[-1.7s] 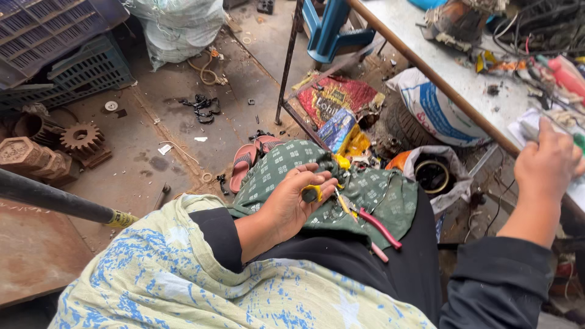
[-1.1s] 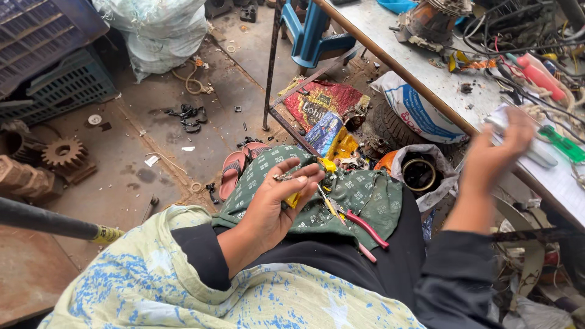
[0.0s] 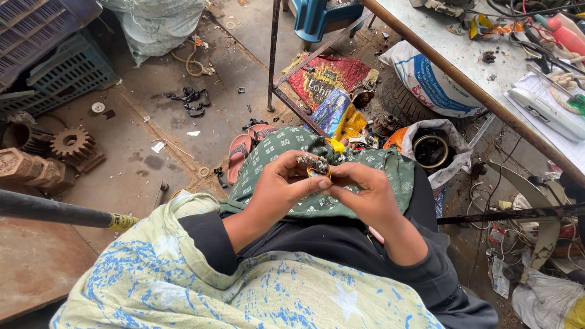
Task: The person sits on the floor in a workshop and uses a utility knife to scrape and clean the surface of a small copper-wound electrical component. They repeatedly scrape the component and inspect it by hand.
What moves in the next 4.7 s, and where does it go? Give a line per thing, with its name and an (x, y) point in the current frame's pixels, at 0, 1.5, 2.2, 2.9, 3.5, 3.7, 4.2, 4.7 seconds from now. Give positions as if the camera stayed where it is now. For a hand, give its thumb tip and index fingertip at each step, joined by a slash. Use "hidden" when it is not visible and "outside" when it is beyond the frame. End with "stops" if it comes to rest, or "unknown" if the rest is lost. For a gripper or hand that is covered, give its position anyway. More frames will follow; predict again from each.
small copper-wound coil component: (314, 167) (332, 175) (325, 164) (333, 177) (327, 178) (320, 171) (310, 201) (316, 208)
wide yellow tape strip: hidden (347, 168) (338, 170) (354, 161) (354, 162) (354, 167) (326, 212) (331, 214)
left hand: (322, 180)/(321, 163) (341, 192)/(334, 166) (326, 175)/(323, 158) (338, 193)/(341, 165) (340, 195)/(339, 168) (335, 190)/(333, 149) (321, 207)/(319, 184) (327, 211)/(319, 192)
right hand: (329, 189)/(330, 172) (357, 164)/(352, 166) (337, 182)/(348, 161) (367, 161)/(358, 157) (370, 156)/(364, 150) (371, 165)/(361, 159) (329, 211)/(325, 187) (330, 219)/(330, 196)

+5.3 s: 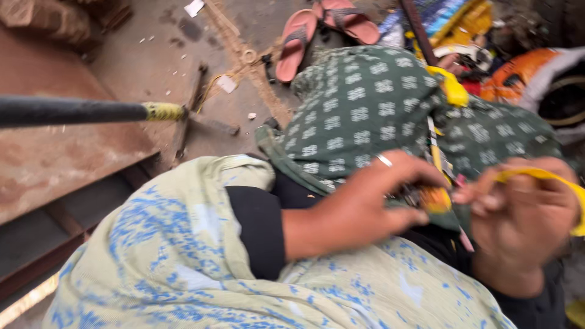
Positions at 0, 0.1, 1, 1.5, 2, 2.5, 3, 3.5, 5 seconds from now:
small copper-wound coil component: (426, 198) (426, 185) (417, 158) (418, 154) (421, 170) (429, 173) (431, 177) (427, 180) (427, 183)
wide yellow tape strip: (562, 182) (556, 201) (419, 105) stops
left hand: (420, 220)/(437, 186) (421, 207)/(437, 168) (400, 142)/(407, 134) (406, 157)/(404, 137) (406, 167)/(411, 154) (413, 171)/(431, 163) (429, 197)/(446, 149) (420, 201)/(436, 158) (419, 209)/(438, 164)
right hand: (522, 178)/(515, 176) (519, 178)/(512, 173) (424, 194)/(443, 152) (437, 182)/(448, 159) (448, 179)/(452, 160) (451, 171)/(456, 159) (456, 187)/(465, 172) (444, 199)/(458, 186) (441, 208)/(459, 202)

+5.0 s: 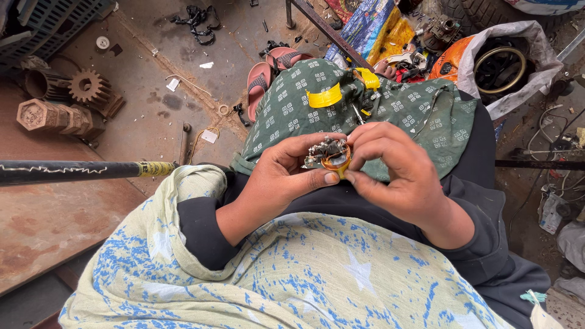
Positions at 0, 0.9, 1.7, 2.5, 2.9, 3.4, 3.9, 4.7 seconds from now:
small copper-wound coil component: (333, 156) (338, 155) (335, 154) (329, 146) (314, 145) (311, 130) (311, 127) (306, 128)
tapered yellow tape strip: hidden hidden hidden (339, 155) (337, 162) (337, 159) (352, 151) (361, 140)
left hand: (332, 179)/(340, 139) (335, 177)/(341, 137) (336, 175)/(344, 135) (331, 168)/(338, 130) (326, 163)/(317, 129) (319, 152)/(322, 122) (307, 137)/(323, 111) (308, 146)/(325, 102)
right hand: (353, 175)/(357, 164) (359, 167)/(365, 161) (356, 165)/(364, 161) (350, 155)/(351, 146) (350, 173)/(354, 167) (351, 170)/(353, 168) (384, 153)/(376, 145) (401, 130)/(389, 126)

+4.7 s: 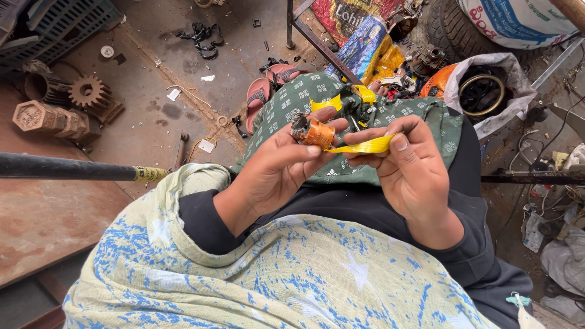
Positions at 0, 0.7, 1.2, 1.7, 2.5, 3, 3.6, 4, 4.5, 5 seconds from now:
small copper-wound coil component: (314, 132) (314, 126) (329, 140) (343, 154) (341, 154) (340, 153) (340, 153) (340, 153) (335, 153) (348, 172)
tapered yellow tape strip: (364, 146) (351, 152) (337, 140) (323, 128) stops
left hand: (315, 147)/(331, 108) (313, 138)/(327, 119) (326, 153)/(335, 140) (333, 161)/(344, 152) (336, 168)/(343, 151) (336, 168)/(340, 149) (337, 169)/(340, 150) (339, 169)/(340, 152) (336, 167)/(331, 132) (339, 179)/(352, 152)
right hand: (402, 137)/(390, 133) (379, 147)/(379, 137) (348, 166)/(361, 151) (349, 176)/(359, 166) (350, 179)/(357, 171) (346, 176)/(353, 169) (349, 176)/(359, 171) (347, 176)/(354, 172) (360, 160)/(357, 146) (364, 167)/(364, 158)

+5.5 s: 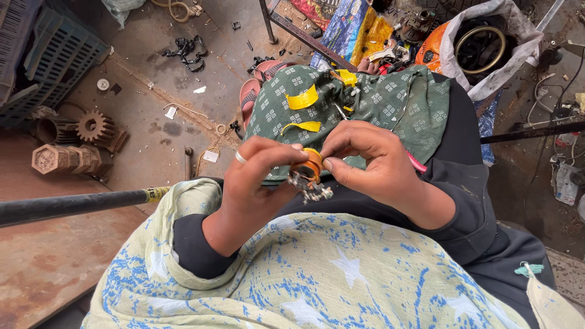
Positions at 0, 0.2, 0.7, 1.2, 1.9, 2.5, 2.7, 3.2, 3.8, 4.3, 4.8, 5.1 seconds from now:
small copper-wound coil component: (308, 171) (315, 178) (309, 166) (312, 172) (308, 162) (297, 161) (306, 163) (306, 164) (300, 166) (304, 167) (302, 176) (307, 182)
left hand: (301, 179)/(300, 153) (300, 182)/(311, 163) (308, 180)/(305, 147) (305, 182)/(307, 152) (301, 171)/(302, 140) (305, 183)/(299, 156) (294, 174)/(306, 150) (295, 170)/(306, 153) (283, 169)/(298, 148) (281, 178)/(291, 142) (298, 197)/(304, 158) (303, 205)/(302, 165)
right hand: (332, 165)/(325, 157) (331, 171)/(333, 160) (333, 167)/(329, 160) (330, 166)/(324, 160) (326, 160)/(324, 156) (318, 189)/(320, 173) (321, 182)/(325, 171) (318, 185)/(320, 175) (326, 181)/(323, 157) (322, 183)/(319, 155) (325, 187)/(335, 160) (325, 195)/(333, 180)

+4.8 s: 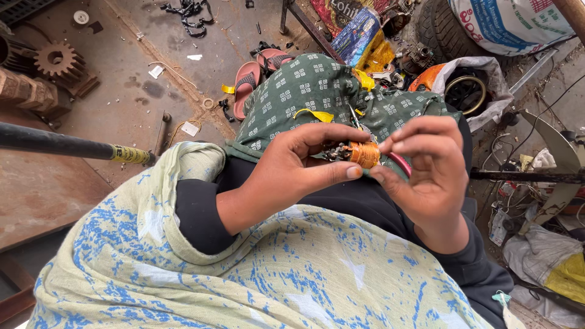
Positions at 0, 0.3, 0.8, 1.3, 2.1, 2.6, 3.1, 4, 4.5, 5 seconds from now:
small copper-wound coil component: (358, 154) (360, 161) (357, 164) (361, 168) (364, 168) (363, 163) (339, 135) (356, 158) (358, 152) (413, 134)
thin yellow tape sliver: hidden hidden hidden hidden hidden hidden (359, 163) (371, 139) hidden hidden
left hand: (352, 172)/(364, 137) (356, 181)/(361, 144) (357, 191)/(358, 148) (360, 198)/(363, 155) (360, 196)/(364, 157) (360, 193)/(363, 150) (334, 140)/(338, 120) (352, 174)/(357, 140) (357, 180)/(364, 140) (401, 148)/(429, 112)
right hand: (376, 171)/(399, 146) (367, 180)/(387, 166) (366, 175)/(377, 170) (366, 174)/(386, 168) (369, 175)/(386, 173) (373, 172)/(389, 165) (362, 176)/(374, 170) (383, 163)/(386, 154) (378, 161)/(393, 154) outside

